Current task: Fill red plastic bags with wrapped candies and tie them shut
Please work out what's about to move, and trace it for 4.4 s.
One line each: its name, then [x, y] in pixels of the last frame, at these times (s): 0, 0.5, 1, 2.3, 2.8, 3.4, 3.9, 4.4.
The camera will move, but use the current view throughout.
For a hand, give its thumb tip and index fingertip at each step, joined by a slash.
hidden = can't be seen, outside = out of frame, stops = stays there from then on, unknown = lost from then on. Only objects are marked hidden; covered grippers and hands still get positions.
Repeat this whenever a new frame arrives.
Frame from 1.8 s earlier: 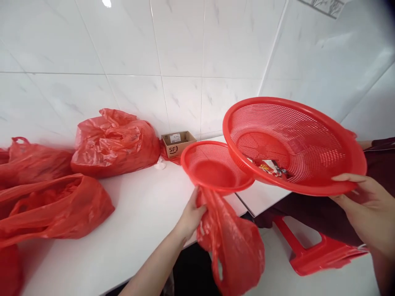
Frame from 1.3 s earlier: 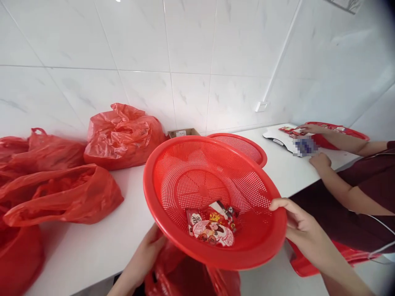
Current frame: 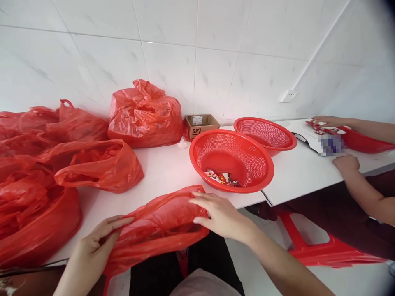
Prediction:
small red plastic bag: [159, 229] [166, 213] [173, 200] [171, 209] [170, 209] [174, 209] [170, 207] [168, 209]
pink and white cartoon candy packets: [214, 175] [212, 174] [209, 147] [176, 205] [175, 206] stops
red and yellow wrapped candies: [222, 178] [222, 178] [222, 178] [220, 168] [214, 167] [172, 188] [165, 198] [166, 198]
dark brown and white wrapped candy: [234, 183] [234, 183] [234, 183] [234, 183] [234, 183] [234, 183] [234, 183] [220, 178]
left hand: [122, 228]/[130, 219] [131, 203]/[122, 188] [142, 193]/[128, 177] [143, 211]/[131, 196] [142, 213]/[130, 197] [146, 210]/[137, 193] [144, 214]/[134, 196] [143, 214]/[133, 197]
right hand: [197, 218]/[190, 200] [214, 180]/[205, 174] [202, 151]/[198, 144] [220, 178]/[217, 169] [215, 174]/[212, 167] [169, 199]/[171, 194] [208, 168]/[208, 161] [224, 186]/[222, 184]

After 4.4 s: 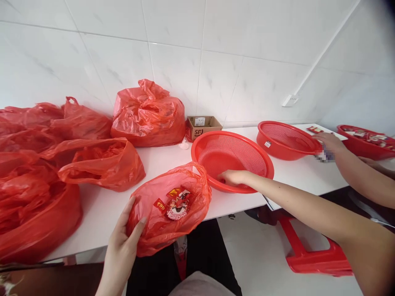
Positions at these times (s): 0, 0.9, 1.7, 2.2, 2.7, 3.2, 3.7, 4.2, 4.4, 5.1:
small red plastic bag: [169, 209] [165, 212] [167, 213] [152, 220] [154, 225] [157, 211] [154, 220] [157, 205] [162, 196] [164, 192]
dark brown and white wrapped candy: [222, 180] [183, 195] [183, 199] hidden hidden hidden hidden hidden hidden hidden
left hand: [145, 213]/[134, 196] [138, 213]/[127, 198] [133, 238]/[136, 234] [71, 161]/[81, 137] [79, 249]/[75, 206] [109, 185]/[104, 154] [176, 170]/[178, 162] [165, 158]/[168, 171] [166, 174]/[167, 176] [149, 192]/[155, 190]
right hand: [226, 188]/[223, 186] [231, 202]/[223, 191] [194, 181]/[196, 170] [206, 125]/[204, 117] [192, 164]/[195, 152] [192, 142]/[191, 143] [134, 153]/[127, 147] [168, 175]/[171, 178] [173, 154]/[162, 154] [176, 150]/[175, 153]

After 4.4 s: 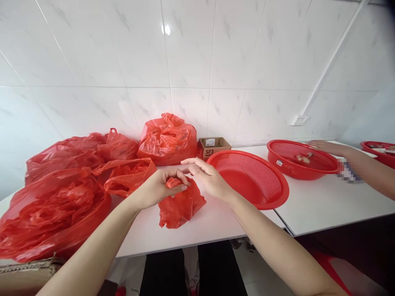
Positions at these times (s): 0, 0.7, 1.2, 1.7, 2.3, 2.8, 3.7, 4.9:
small red plastic bag: [180, 204] [180, 205] [181, 208] [185, 220] [186, 222] [183, 212] [176, 208] [177, 214]
left hand: [184, 186]/[184, 188] [169, 202]/[173, 202] [167, 201]/[172, 196] [172, 218]/[176, 210] [174, 221]/[177, 212] [177, 228]/[182, 234] [176, 187]/[173, 205] [179, 193]/[180, 191]
right hand: [189, 170]/[181, 170] [190, 168]/[190, 170] [192, 178]/[189, 179] [190, 189]/[188, 191] [191, 192]/[189, 194] [190, 184]/[191, 186] [169, 219]/[171, 192] [192, 179]/[194, 188]

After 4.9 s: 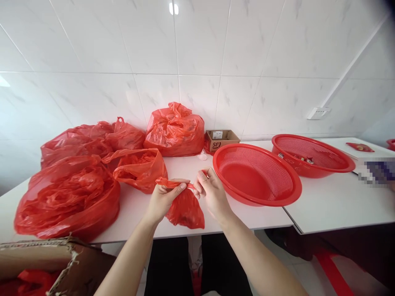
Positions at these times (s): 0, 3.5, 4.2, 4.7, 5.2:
red plastic colander basket: [257, 174] [257, 174] [257, 174] [257, 174] [267, 162]
red plastic colander basket with white sticker: [312, 155] [312, 155] [312, 155] [324, 149] [337, 142]
right hand: [201, 171]/[203, 180] [202, 218]/[203, 217] [319, 167]/[327, 162] [316, 164]/[329, 166] [365, 186]/[375, 183]

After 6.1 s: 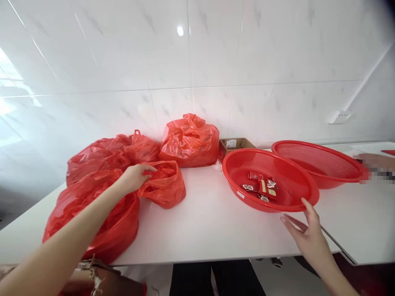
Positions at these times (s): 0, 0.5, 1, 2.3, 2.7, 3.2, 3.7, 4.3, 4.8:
small red plastic bag: hidden [154, 183] [182, 154] [205, 220] [221, 240] [214, 216] [219, 216] [228, 223] [232, 227]
gold and red wrapped candies: [266, 187] [266, 187] [266, 187] [266, 187] [266, 187] [266, 187] [272, 187] [280, 185] [226, 217]
left hand: [149, 175]/[154, 171] [155, 174]/[147, 176] [165, 138]/[169, 142] [171, 212]/[170, 204] [182, 221]/[196, 212] [211, 226]/[208, 233] [205, 218]/[204, 213] [206, 219]/[204, 214] [207, 218]/[197, 202]
right hand: [283, 217]/[299, 202] [184, 203]/[184, 184] unknown

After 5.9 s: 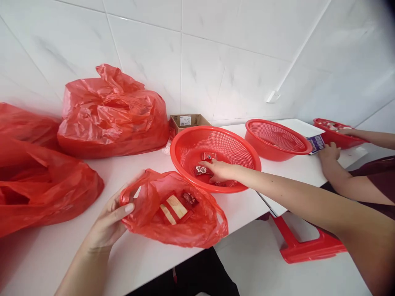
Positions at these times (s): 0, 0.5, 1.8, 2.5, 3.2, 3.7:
small red plastic bag: [175, 209] [175, 211] [168, 223] [160, 229] [73, 262] [93, 234]
dark red and white wrapped candies: [202, 170] [201, 155] [163, 214] [166, 210] hidden hidden
red wrapped candy: [209, 156] [209, 156] [196, 150] [151, 236] hidden hidden
left hand: [132, 200]/[137, 171] [134, 201]/[135, 179] [122, 233]/[110, 208] [88, 281]/[90, 266] [106, 186]/[118, 143] [101, 144]/[106, 176]
right hand: [213, 183]/[199, 164] [203, 161]/[193, 159] [191, 163]/[186, 156] [225, 223]/[224, 215] unknown

